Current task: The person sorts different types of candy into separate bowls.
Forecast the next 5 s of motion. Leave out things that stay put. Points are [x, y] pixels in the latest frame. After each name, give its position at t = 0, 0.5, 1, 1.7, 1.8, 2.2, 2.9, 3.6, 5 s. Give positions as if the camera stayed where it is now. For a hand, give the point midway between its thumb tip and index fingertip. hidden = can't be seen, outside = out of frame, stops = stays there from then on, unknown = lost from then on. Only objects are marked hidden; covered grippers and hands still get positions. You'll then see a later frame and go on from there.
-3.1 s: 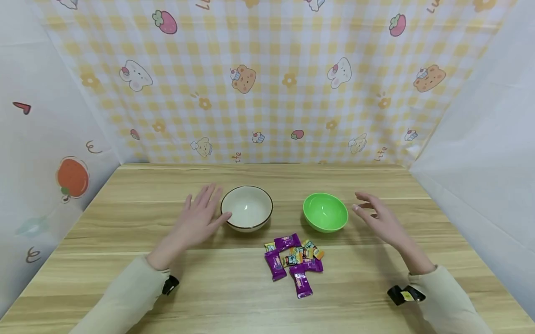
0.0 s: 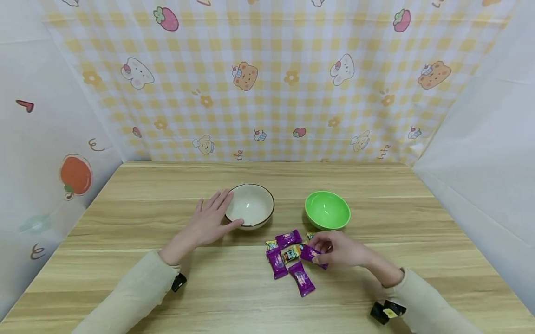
purple wrapped candy: [313, 256] [317, 242] [307, 224] [283, 214] [279, 212] [270, 199] [244, 212] stops
right hand: [308, 258] [313, 242] [303, 223] [278, 211] [275, 209] [266, 197] [269, 197] [295, 234] [294, 278]

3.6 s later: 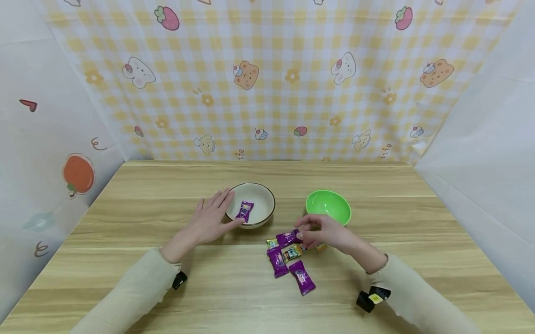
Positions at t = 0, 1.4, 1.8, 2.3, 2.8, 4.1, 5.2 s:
purple wrapped candy: [302, 278] [300, 277] [301, 274] [309, 266] [316, 253] [293, 216] [256, 211]
right hand: [295, 233] [294, 277] [296, 277] [303, 266] [309, 253] [288, 210] [263, 191]

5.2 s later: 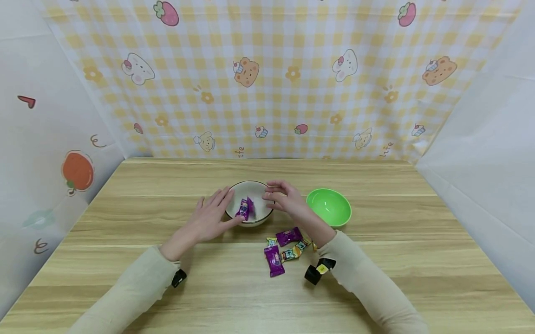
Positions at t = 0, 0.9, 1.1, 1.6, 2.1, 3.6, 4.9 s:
purple wrapped candy: [289, 237] [289, 237] [289, 237] [285, 238] [287, 239] [289, 236] [288, 199]
right hand: [263, 190] [281, 216] [279, 222] [278, 231] [282, 237] [282, 236] [280, 196]

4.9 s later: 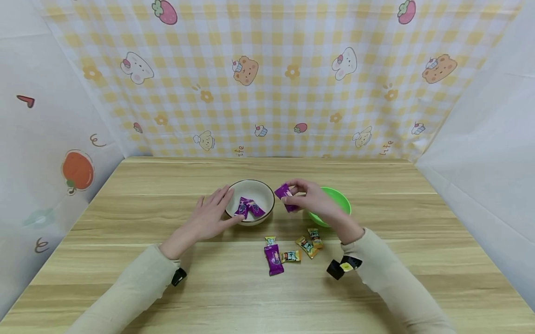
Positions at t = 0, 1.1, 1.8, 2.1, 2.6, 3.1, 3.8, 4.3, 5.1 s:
purple wrapped candy: [288, 198] [250, 213] stops
right hand: [279, 195] [263, 194] [273, 214] [276, 230] [275, 241] [265, 251] [262, 253] [265, 256] [268, 250]

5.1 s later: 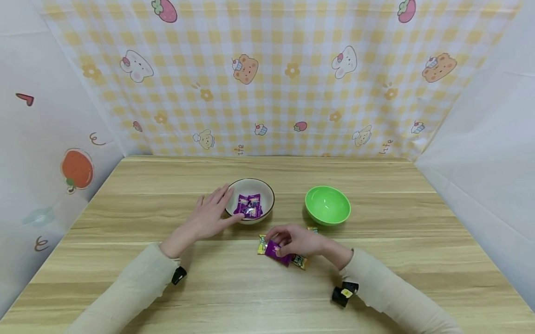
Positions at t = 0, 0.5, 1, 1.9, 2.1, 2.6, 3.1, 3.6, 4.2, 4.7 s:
purple wrapped candy: [279, 253] [282, 241] [286, 221] [270, 191] [249, 200] stops
right hand: [268, 249] [274, 234] [280, 214] [265, 185] [262, 186] [274, 181] [302, 179] [323, 199] unknown

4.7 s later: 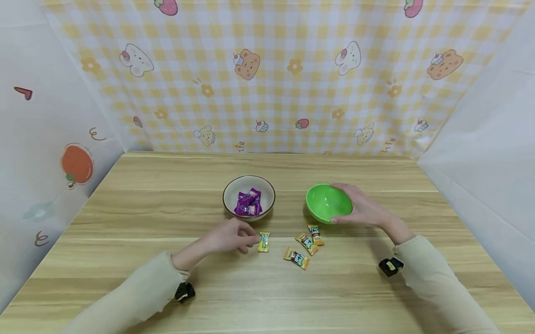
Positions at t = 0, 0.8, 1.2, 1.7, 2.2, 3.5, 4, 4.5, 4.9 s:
yellow wrapped candy: [264, 241] [271, 244] [271, 244] [272, 244] [278, 235] [301, 195] [317, 193] [327, 207] [327, 207]
left hand: [255, 241] [272, 246] [266, 250] [268, 250] [276, 240] [300, 198] [317, 197] [316, 196] [311, 217]

